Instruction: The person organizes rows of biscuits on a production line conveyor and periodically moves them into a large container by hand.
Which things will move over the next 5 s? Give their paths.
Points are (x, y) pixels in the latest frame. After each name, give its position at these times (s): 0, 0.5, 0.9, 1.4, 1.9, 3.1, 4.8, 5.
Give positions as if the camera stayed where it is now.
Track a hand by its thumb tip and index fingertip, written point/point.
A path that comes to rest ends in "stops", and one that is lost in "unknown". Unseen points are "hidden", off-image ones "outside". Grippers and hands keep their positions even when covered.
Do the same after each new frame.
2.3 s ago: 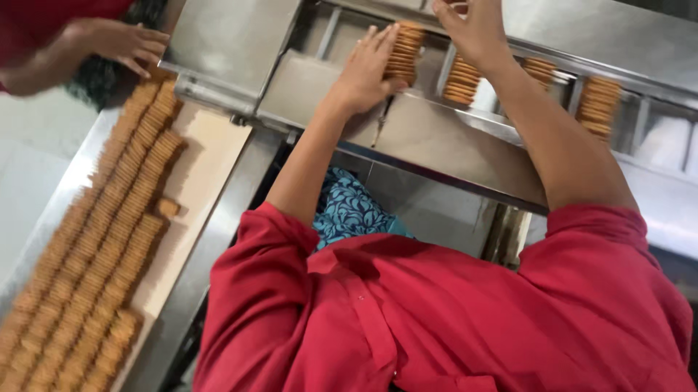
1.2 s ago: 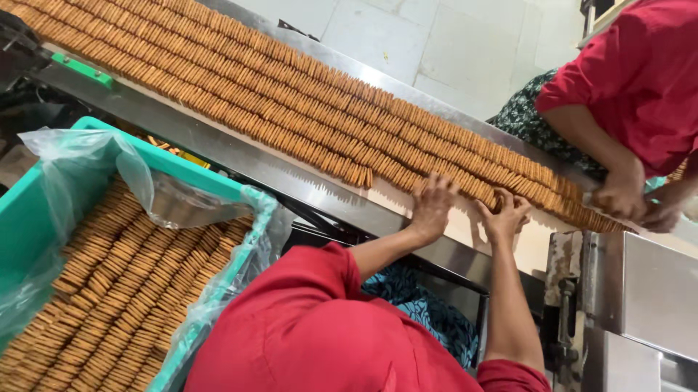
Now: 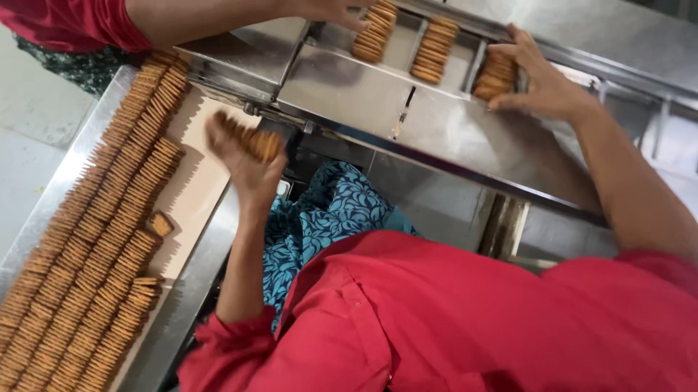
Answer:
stack of biscuits: (246, 136) (370, 59) hidden hidden hidden hidden hidden hidden
stack of biscuits: (496, 74) (558, 105) hidden hidden hidden hidden hidden hidden
stack of biscuits: hidden hidden (140, 309) (165, 310) (178, 277) hidden hidden hidden
stack of biscuits: hidden hidden (142, 197) (177, 195) (252, 165) hidden hidden hidden
stack of biscuits: hidden hidden hidden hidden hidden hidden (385, 54) (398, 74)
left hand: (276, 152)/(210, 118) (350, 118)/(321, 62) (164, 282)/(103, 318) (197, 303)/(148, 304) (204, 264)/(138, 273) (248, 238)/(209, 227) (379, 78)/(373, 19) (356, 121)/(344, 68)
right hand: (494, 100)/(495, 45) (488, 76)/(490, 71) (261, 197)/(246, 185) (192, 202)/(176, 182) (284, 184)/(257, 155) (273, 227)/(248, 216) outside (434, 14)/(425, 24)

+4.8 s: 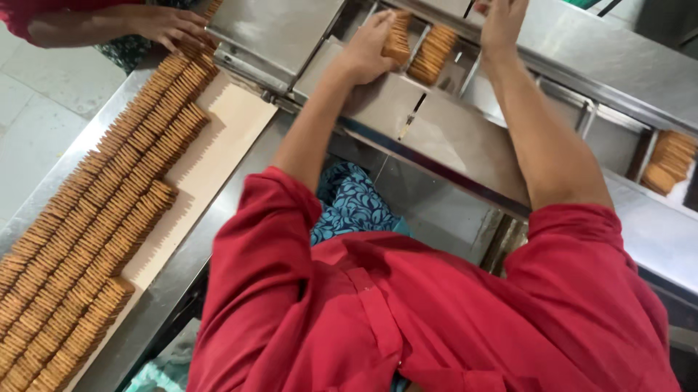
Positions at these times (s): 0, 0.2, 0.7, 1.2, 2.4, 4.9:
stack of biscuits: (397, 38) (406, 59) hidden hidden hidden hidden
stack of biscuits: hidden hidden (144, 238) (168, 225) (473, 62) hidden
stack of biscuits: hidden hidden (160, 150) (187, 153) (524, 101) hidden
left hand: (390, 63)/(390, 5) (363, 100)/(357, 47) (183, 223)/(136, 226) (211, 229)/(163, 208) (396, 119)/(384, 59) (360, 151)/(344, 110)
right hand: outside (445, 5)/(437, 14) (210, 171)/(190, 155) (197, 173)/(181, 145) (479, 33)/(473, 50) unknown

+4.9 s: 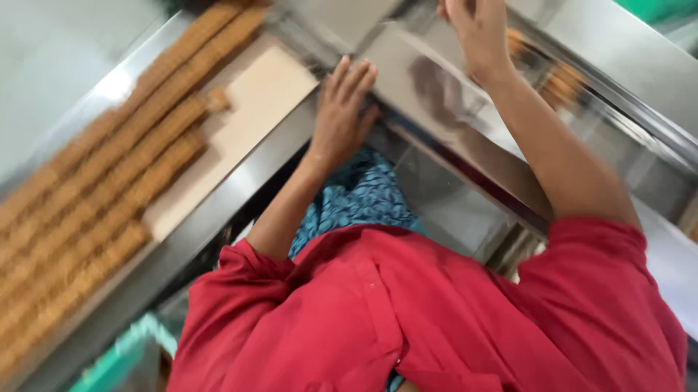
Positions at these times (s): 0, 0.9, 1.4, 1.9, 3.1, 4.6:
stack of biscuits: hidden (168, 246) (168, 222) (388, 95) hidden hidden
stack of biscuits: hidden (224, 174) (324, 133) (571, 131) hidden hidden
stack of biscuits: hidden hidden hidden hidden (165, 193) (522, 79)
left hand: (378, 118)/(371, 71) (197, 238)/(155, 240) (198, 218)/(151, 207) (405, 126)/(370, 53) (207, 171)/(172, 168) (511, 107)/(527, 32)

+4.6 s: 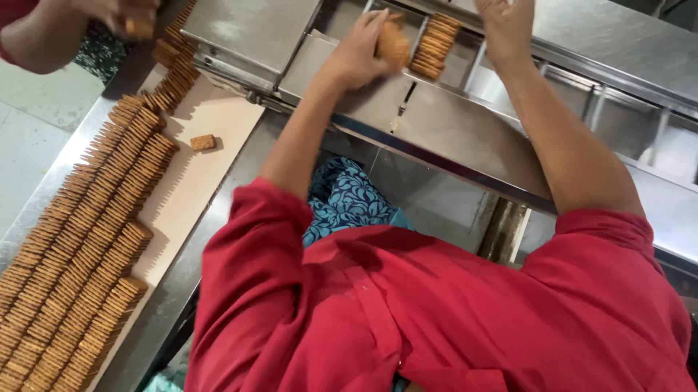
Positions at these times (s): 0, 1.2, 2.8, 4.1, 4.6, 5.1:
stack of biscuits: hidden (90, 332) (376, 76) hidden hidden hidden
stack of biscuits: hidden (130, 159) (435, 109) hidden hidden hidden
stack of biscuits: hidden hidden hidden (109, 334) (378, 125) (473, 109)
stack of biscuits: hidden hidden hidden (217, 191) (451, 108) (451, 108)
left hand: (392, 70)/(380, 3) (133, 310)/(77, 323) (326, 126)/(304, 86) (148, 311)/(102, 318) (388, 145)/(362, 74) (211, 185)/(168, 190)
right hand: outside (141, 186)/(120, 162) (375, 39)/(385, 40) (251, 200)/(228, 162) unknown

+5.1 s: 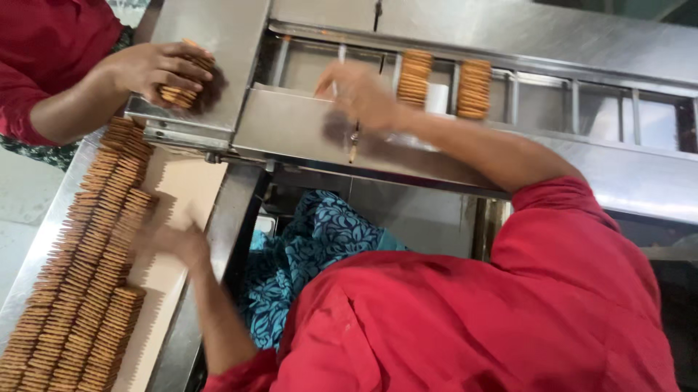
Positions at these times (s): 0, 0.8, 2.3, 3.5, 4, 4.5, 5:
stack of biscuits: hidden (176, 290) (387, 71) hidden hidden hidden hidden
stack of biscuits: hidden (161, 209) (445, 94) hidden hidden hidden hidden
stack of biscuits: hidden hidden hidden outside (309, 149) hidden hidden
stack of biscuits: hidden hidden hidden (196, 284) (442, 164) (442, 164) hidden
left hand: (196, 209)/(155, 221) (207, 288)/(153, 287) (305, 136)/(292, 102) (171, 373)/(124, 388) (341, 171)/(293, 122) (303, 228)/(280, 200) outside
right hand: (324, 102)/(323, 95) (175, 234)/(145, 205) (386, 37)/(399, 38) (266, 250)/(240, 230) (448, 55)/(463, 35) (354, 123)/(350, 113) (151, 361)/(105, 350)

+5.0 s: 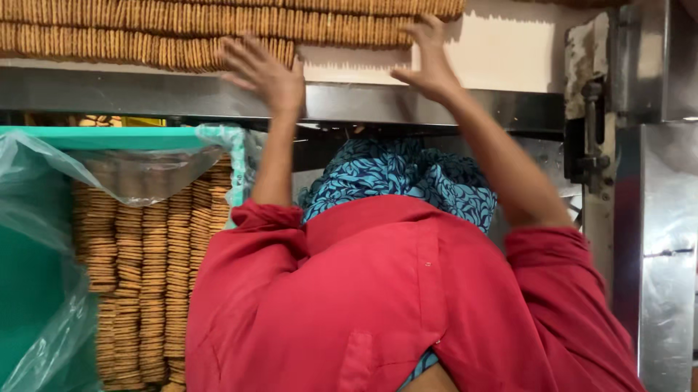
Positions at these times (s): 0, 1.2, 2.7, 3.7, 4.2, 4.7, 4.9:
stack of biscuits: (265, 52) (689, 201) hidden hidden hidden hidden hidden
stack of biscuits: (401, 30) outside outside hidden hidden hidden hidden
stack of biscuits: hidden hidden hidden (370, 72) (333, 74) (370, 89) (376, 80)
stack of biscuits: hidden hidden hidden (477, 42) (443, 38) (451, 117) (530, 131)
left hand: (298, 55)/(241, 37) (659, 218)/outside (669, 222)/outside (457, 190)/(478, 183) (364, 86)/(349, 54) (377, 116)/(379, 74) (384, 112)/(383, 69)
right hand: (391, 73)/(402, 25) (689, 308)/outside (658, 375)/outside (566, 227)/(586, 209) (416, 64)/(434, 25) (436, 124)/(445, 101) (494, 160)/(508, 130)

